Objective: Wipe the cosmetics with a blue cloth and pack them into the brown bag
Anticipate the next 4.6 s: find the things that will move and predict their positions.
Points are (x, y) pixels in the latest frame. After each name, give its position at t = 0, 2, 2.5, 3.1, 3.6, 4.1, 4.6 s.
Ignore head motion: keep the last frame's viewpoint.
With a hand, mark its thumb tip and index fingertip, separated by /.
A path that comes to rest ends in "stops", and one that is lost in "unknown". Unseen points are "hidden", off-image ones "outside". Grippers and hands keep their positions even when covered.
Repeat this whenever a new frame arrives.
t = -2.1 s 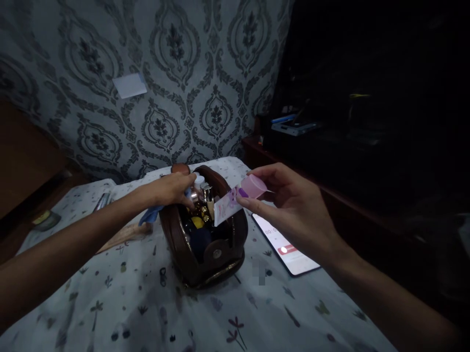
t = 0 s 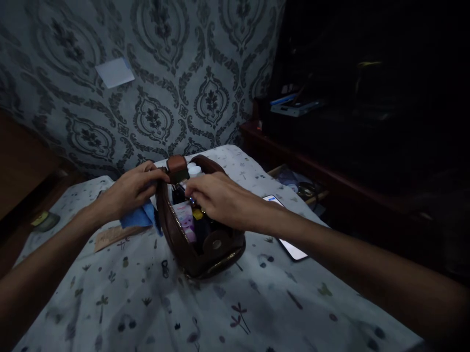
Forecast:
beige cosmetic tube: (117, 235) (121, 230) (107, 246) (90, 346) (106, 347) (100, 338) (94, 334)
blue cloth: (140, 216) (108, 257) (99, 280) (76, 269) (72, 338) (60, 332) (64, 327)
left hand: (157, 184)/(169, 184) (119, 241)/(117, 227) (112, 257)/(110, 247) (35, 275)/(79, 256) (80, 278)/(94, 297) (68, 299)/(96, 276) (61, 300)/(93, 264)

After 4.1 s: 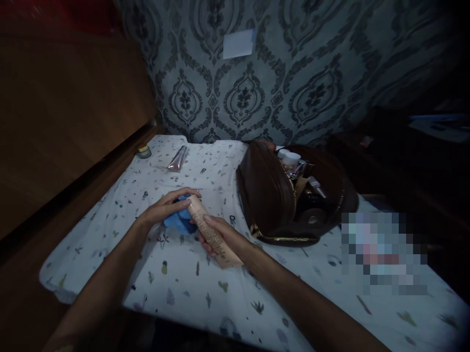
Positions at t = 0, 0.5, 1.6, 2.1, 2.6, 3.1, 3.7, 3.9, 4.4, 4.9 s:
beige cosmetic tube: (211, 234) (210, 229) (206, 228) (207, 234) (213, 225) (215, 230) (219, 233) (221, 238) (215, 241) (208, 238)
blue cloth: (180, 218) (181, 217) (180, 217) (178, 216) (198, 196) (202, 207) (195, 209) (189, 215) (186, 218) (183, 213)
left hand: (192, 201)/(198, 199) (189, 200)/(197, 190) (190, 198)/(192, 197) (190, 196)/(193, 194) (201, 201)/(205, 186) (201, 205)/(210, 195) (197, 196)/(203, 190) (198, 196)/(204, 197) (199, 194)/(190, 206) (196, 194)/(191, 203)
right hand: (203, 214)/(196, 224) (207, 213)/(203, 220) (196, 230)/(200, 218) (203, 221)/(194, 221) (213, 206)/(209, 205) (213, 205)/(208, 205) (209, 212)/(204, 219) (210, 217)/(205, 230) (203, 218)/(202, 223) (199, 221)/(197, 222)

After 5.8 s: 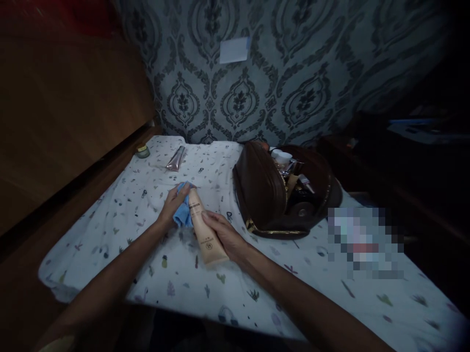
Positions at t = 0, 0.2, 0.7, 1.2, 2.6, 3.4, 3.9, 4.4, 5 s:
beige cosmetic tube: (205, 229) (204, 227) (204, 220) (214, 213) (190, 221) (187, 233) (205, 229) (183, 236) (194, 238)
blue cloth: (182, 209) (186, 209) (194, 217) hidden (160, 214) (155, 234) (197, 224) (147, 256) (180, 243)
left hand: (191, 182)/(194, 192) (194, 184)/(196, 201) (209, 200)/(207, 208) unknown
right hand: (200, 213)/(196, 216) (204, 210)/(203, 208) (210, 206)/(212, 205) (216, 201)/(219, 202) (212, 224)/(213, 216) (208, 236)/(207, 221) (207, 240)/(207, 223) (204, 240)/(205, 223) (204, 242)/(204, 226)

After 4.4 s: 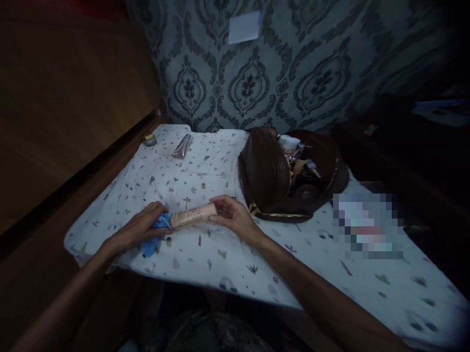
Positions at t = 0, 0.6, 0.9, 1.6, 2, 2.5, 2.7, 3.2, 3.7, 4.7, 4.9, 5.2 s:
beige cosmetic tube: (189, 216) (199, 217) (194, 220) (214, 206) (218, 219) (219, 220) (217, 216) (225, 201) (243, 193) (410, 211) (447, 206) (420, 166)
blue cloth: (156, 233) (187, 220) (165, 233) (199, 225) (207, 205) (197, 209) (196, 205) (216, 227) (233, 211) (270, 178) (264, 179) (262, 177)
left hand: (170, 227)/(169, 217) (201, 206)/(199, 203) (185, 235)/(183, 226) (203, 226)/(197, 220) (209, 175)/(211, 179) (206, 178)/(207, 182) (206, 173)/(205, 181) (216, 184)/(218, 192) unknown
right hand: (209, 218)/(210, 204) (209, 220)/(209, 207) (210, 222)/(208, 208) (213, 211)/(207, 207) (223, 199)/(208, 203) (219, 197)/(208, 207) (218, 200)/(208, 209) (222, 203)/(217, 195) (243, 198)/(237, 184) (430, 245)/outside outside (454, 186)/outside

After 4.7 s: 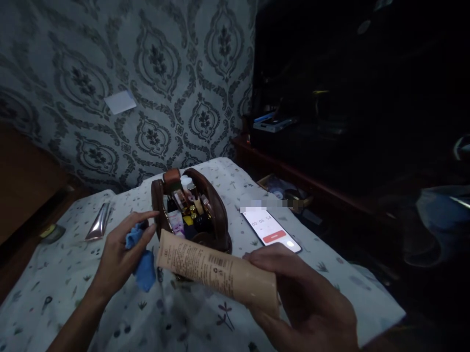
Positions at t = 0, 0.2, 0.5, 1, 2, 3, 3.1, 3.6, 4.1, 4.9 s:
beige cosmetic tube: (218, 271) (226, 262) (211, 218) (188, 199) (166, 199) (162, 197) (162, 197) (165, 199) (166, 201) (163, 212)
blue cloth: (142, 258) (144, 257) (145, 253) (142, 258) (145, 257) (147, 257) (147, 259) (146, 257) (150, 250) (142, 260)
left hand: (155, 224)/(157, 214) (154, 231)/(163, 215) (152, 238)/(164, 216) (147, 239)/(154, 219) (149, 240)/(158, 218) (149, 242)/(159, 218) (149, 242)/(159, 218) (152, 235)/(152, 210) (156, 223)/(158, 209) (150, 232)/(154, 222)
right hand: (248, 296)/(257, 266) (256, 275)/(264, 251) (233, 230)/(241, 216) (200, 207)/(204, 195) (160, 180)/(162, 184) (172, 221)/(171, 223) (171, 222)/(169, 223) (176, 217)/(168, 218) (174, 226)/(168, 220) (182, 203)/(176, 208)

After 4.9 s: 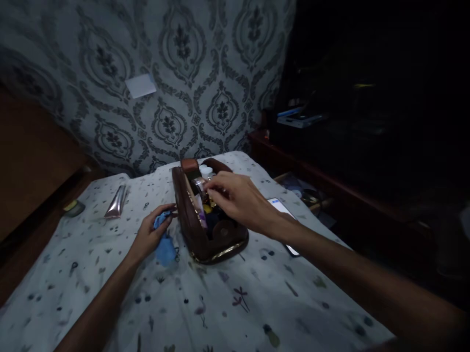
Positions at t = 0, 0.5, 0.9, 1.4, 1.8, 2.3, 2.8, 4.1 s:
blue cloth: (164, 241) (120, 221) (109, 224) (78, 222) (77, 223) (115, 289) (117, 306) (132, 287)
small jar with gold lid: (73, 208) (73, 208) (73, 208) (78, 207) (74, 209) (146, 257) (156, 268) (158, 259)
left hand: (174, 215)/(175, 207) (118, 205)/(114, 202) (97, 207)/(99, 203) (80, 203)/(71, 199) (83, 206)/(74, 202) (135, 268)/(139, 240) (125, 303)/(127, 265) (122, 287)/(129, 261)
right hand: (212, 190)/(204, 194) (176, 266)/(166, 271) (154, 284)/(144, 291) (151, 287)/(142, 294) (155, 281)/(152, 285) (142, 286)/(153, 240) (145, 293)/(156, 257) (161, 263)/(159, 258)

